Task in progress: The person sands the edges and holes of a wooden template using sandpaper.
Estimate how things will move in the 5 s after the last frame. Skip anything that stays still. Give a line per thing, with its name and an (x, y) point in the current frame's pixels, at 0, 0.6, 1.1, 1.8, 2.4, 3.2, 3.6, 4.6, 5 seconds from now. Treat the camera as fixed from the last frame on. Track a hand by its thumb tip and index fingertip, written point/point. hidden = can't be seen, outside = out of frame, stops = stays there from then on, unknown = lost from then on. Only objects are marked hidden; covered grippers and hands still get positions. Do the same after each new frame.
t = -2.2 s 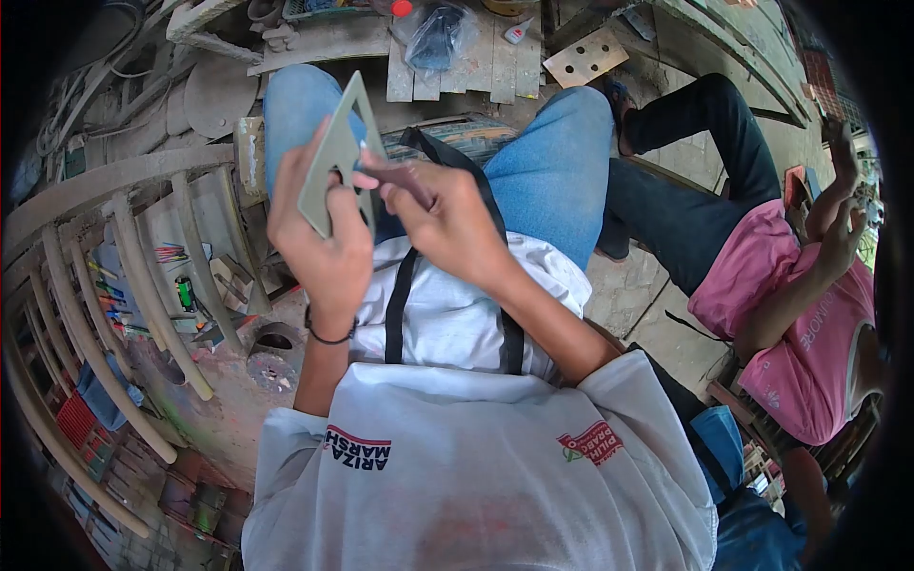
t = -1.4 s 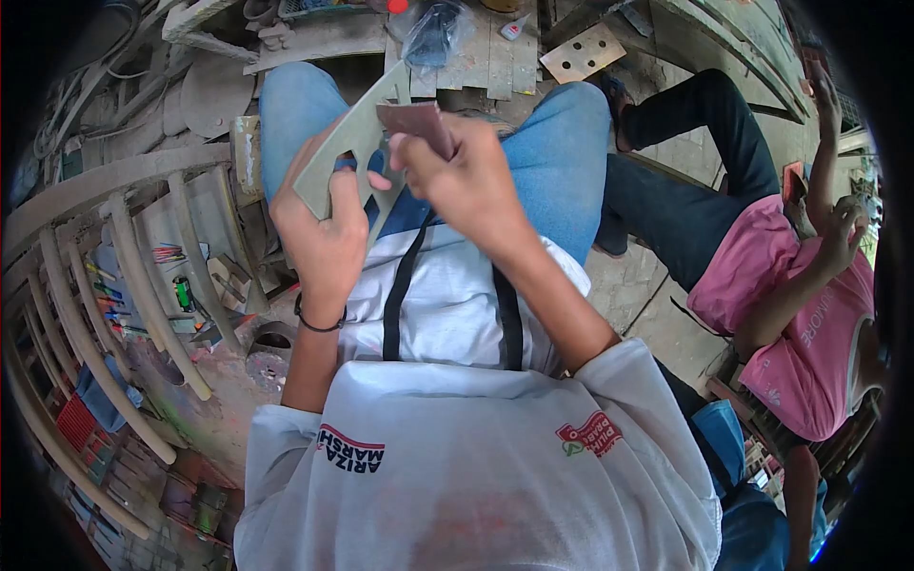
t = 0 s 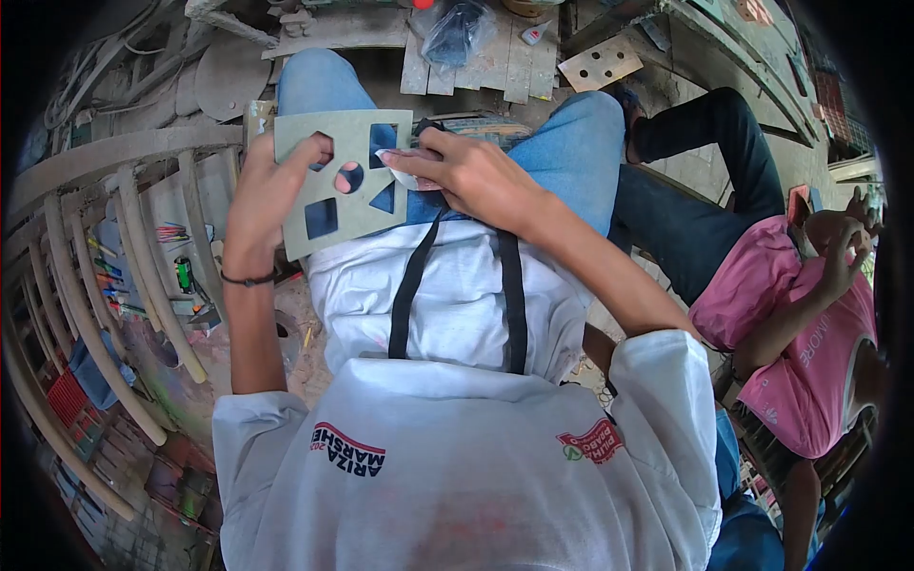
grey-green wooden template with shape cutouts: (346, 177) (367, 182) (374, 177) (290, 155) (289, 143) (300, 147) (315, 143) (259, 135) (286, 136)
folded reddish-brown sandpaper: (410, 167) (443, 164) (455, 176) (419, 151) (316, 188) (337, 196) (366, 180) (468, 123) (368, 185)
left hand: (321, 140)/(329, 145) (353, 138)/(350, 151) (379, 140)/(376, 152) (257, 103)/(272, 136) (243, 78)/(291, 73) (254, 105)/(302, 89) (278, 116)/(309, 88) (223, 109)/(252, 113) (324, 100)/(340, 118)
right hand: (426, 180)/(383, 156) (453, 174)/(422, 159) (477, 183)/(432, 173) (410, 169)/(378, 125) (330, 197)/(296, 172) (317, 215)/(313, 223) (346, 194)/(343, 198) (444, 133)/(436, 107) (385, 198)/(346, 166)

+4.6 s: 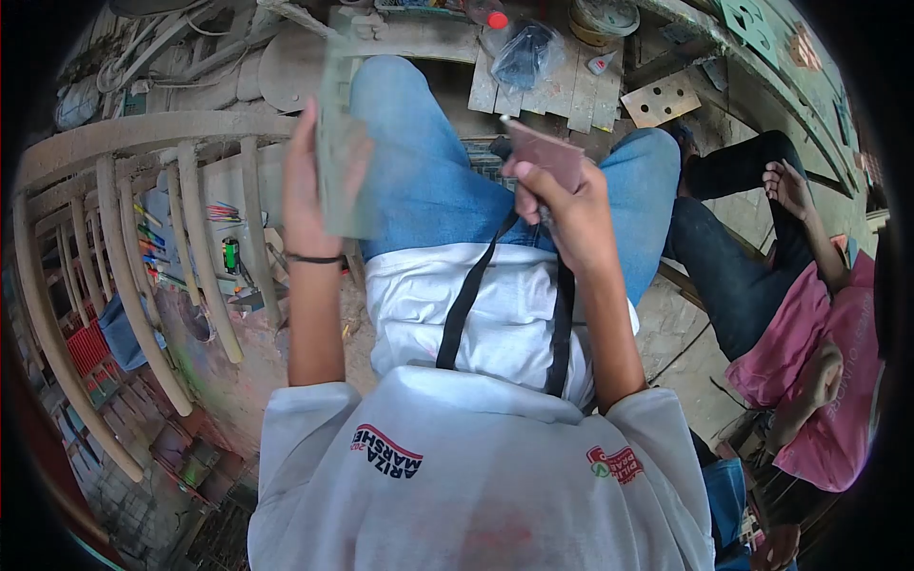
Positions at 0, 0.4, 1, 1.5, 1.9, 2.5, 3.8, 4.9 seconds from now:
grey-green wooden template with shape cutouts: (338, 136) (368, 141) (371, 137) (360, 156) (354, 215) (441, 278) (376, 142) (389, 133)
folded reddish-brown sandpaper: (544, 154) (447, 202) (456, 211) (465, 241) (458, 227) hidden (439, 174) (450, 143)
left hand: (304, 103)/(334, 113) (409, 112)/(423, 132) (430, 90)/(449, 119) (427, 68)/(445, 109) (392, 61)/(426, 119) (506, 172)/(471, 179) (320, 84)/(356, 86) (338, 102)/(423, 89)
right hand: (522, 162)/(515, 134) (460, 216)/(428, 181) (474, 218)/(431, 184) (430, 247)/(406, 211) (439, 240)/(442, 259) (468, 209)/(449, 216) (428, 184)/(404, 147) (423, 143)/(414, 153)

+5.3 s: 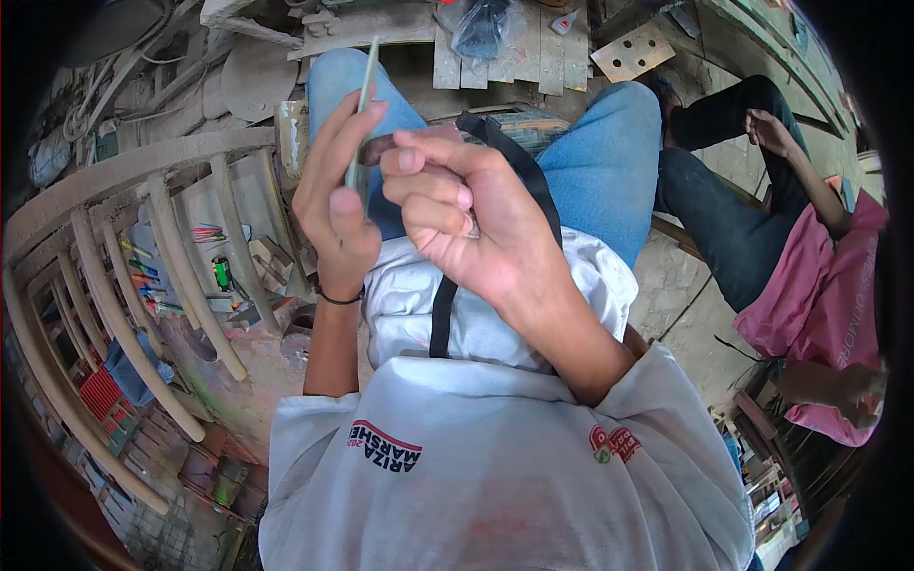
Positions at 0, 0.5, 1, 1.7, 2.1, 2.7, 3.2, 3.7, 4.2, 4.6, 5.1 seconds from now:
grey-green wooden template with shape cutouts: (361, 121) (346, 101) (425, 207) (408, 96) (401, 81) (395, 114) (346, 120) (365, 129) (319, 108) (359, 118) (379, 109)
folded reddish-brown sandpaper: (377, 148) (457, 118) (449, 145) (454, 154) (479, 144) (528, 90) (474, 121) (455, 160) (424, 153) (433, 127) (452, 124)
left hand: (334, 185)/(376, 108) (224, 79)/(336, 25) (370, 83)/(470, 123) (316, 153)/(404, 42) (387, 145)/(407, 41) (272, 126)/(311, 77) (213, 161)/(315, 49) (298, 61)/(387, 40) (226, 68)/(353, 4) (403, 188)/(375, 14) (407, 152)/(382, 18)
right hand: (415, 134)/(426, 143) (425, 126)/(406, 126) (474, 154)/(413, 148) (417, 165)/(397, 172) (474, 126)/(447, 150) (504, 98)/(486, 86) (440, 127)/(442, 128) (470, 157)/(409, 144) (431, 172)/(389, 136) (411, 130)/(406, 148) (439, 124)/(434, 143)

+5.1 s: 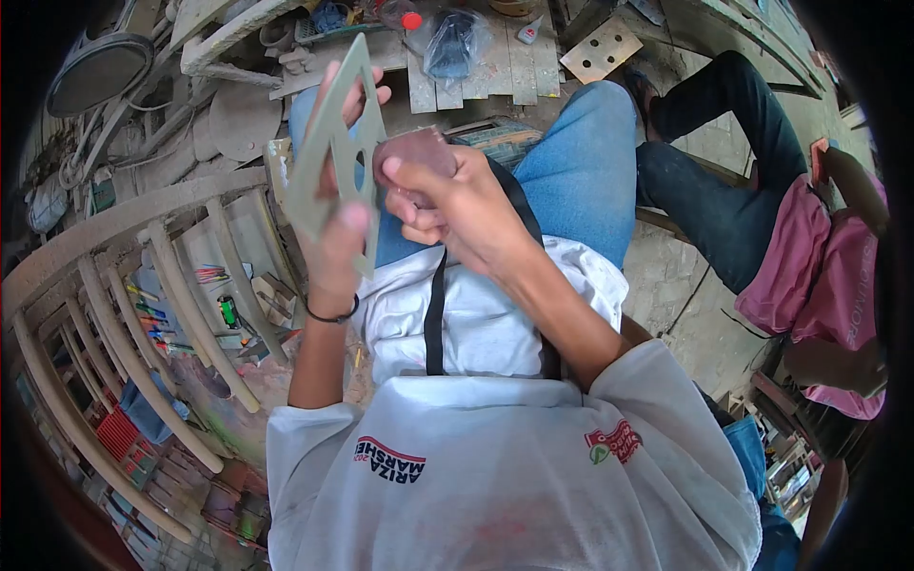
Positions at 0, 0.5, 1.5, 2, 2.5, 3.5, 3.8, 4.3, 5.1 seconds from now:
grey-green wooden template with shape cutouts: (340, 154) (352, 176) (355, 193) (368, 227) (374, 231) (364, 192) (387, 172) (399, 146) (396, 179)
folded reddish-brown sandpaper: (414, 154) (409, 201) (396, 174) (445, 193) (448, 185) (455, 137) (490, 99) (468, 97) (451, 123)
left hand: (363, 192)/(336, 66) (305, 117)/(373, 104) (297, 151)/(354, 109) (304, 169)/(394, 155) (355, 150)/(434, 187) (298, 136)/(385, 107) (306, 127)/(387, 102) (371, 122)/(343, 96) (326, 131)/(443, 108)
right hand: (403, 156)/(400, 175) (427, 217)/(412, 196) (401, 187)/(362, 146) (462, 188)/(424, 172) (474, 200)/(421, 194) (436, 158)/(416, 104) (443, 134)/(451, 84) (418, 129)/(433, 56) (478, 133)/(417, 116)

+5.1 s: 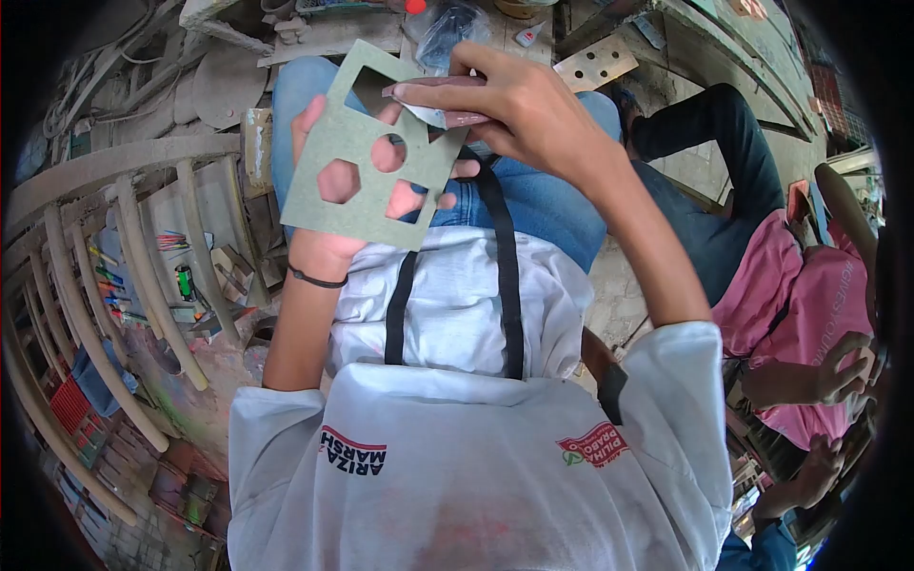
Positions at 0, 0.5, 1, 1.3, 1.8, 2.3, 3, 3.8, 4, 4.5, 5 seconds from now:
grey-green wooden template with shape cutouts: (377, 151) (380, 145) (424, 151) (418, 156) (355, 103) (351, 153) (376, 134) (380, 141) (380, 157) (352, 163) (336, 139)
folded reddish-brown sandpaper: (443, 103) (441, 136) (480, 144) (494, 174) (532, 193) (469, 141) (448, 128) (449, 152) (456, 165) (455, 177) (465, 144)
left hand: (314, 93)/(437, 87) (318, 103)/(421, 78) (417, 190)/(433, 72) (412, 256)/(457, 90) (368, 174)/(378, 29) (262, 135)/(373, 91) (323, 80)/(403, 74) (329, 66)/(416, 81) (334, 88)/(421, 105) (297, 88)/(414, 103) (279, 88)/(399, 99)
right hand: (467, 118)/(410, 91) (421, 154)/(389, 115) (489, 160)/(481, 164) (510, 182)/(513, 198) (540, 205)/(507, 213) (449, 141)/(435, 103) (433, 137)/(428, 148) (449, 175)/(429, 131) (468, 177)/(446, 137) (467, 180)/(421, 154) (454, 154)/(424, 129)

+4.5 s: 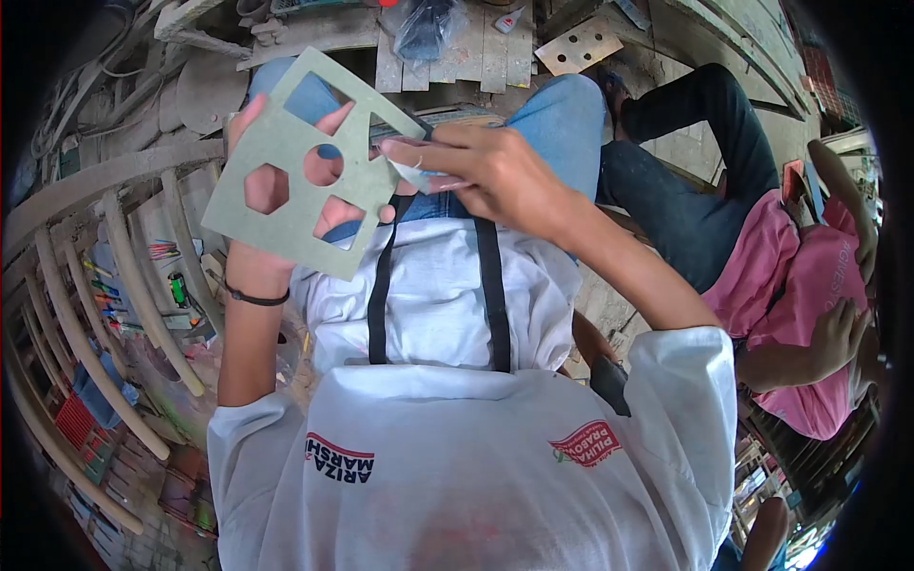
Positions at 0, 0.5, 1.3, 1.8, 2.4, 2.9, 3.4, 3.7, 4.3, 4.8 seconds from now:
grey-green wooden template with shape cutouts: (318, 164) (302, 142) (297, 99) (317, 111) (328, 115) (333, 106) (338, 96) (287, 109) (271, 128) (288, 144)
folded reddish-brown sandpaper: (424, 170) (434, 135) (377, 179) (361, 207) (370, 199) (416, 155) (465, 114) (445, 116) (406, 120) (373, 126)
left hand: (257, 95)/(379, 98) (243, 96)/(363, 96) (224, 131)/(301, 46) (246, 100)/(334, 73) (264, 99)/(357, 79) (241, 102)/(341, 73) (242, 122)/(287, 92) (165, 186)/(306, 34) (185, 164)/(273, 59) (267, 180)/(300, 58)
right hand: (439, 173)/(387, 149) (424, 147)/(389, 123) (350, 187)/(333, 187) (380, 223)/(325, 188) (352, 209)/(318, 188) (371, 174)/(352, 127) (415, 116)/(412, 112) (369, 170)/(376, 171) (367, 153)/(370, 166) (351, 140)/(361, 168)

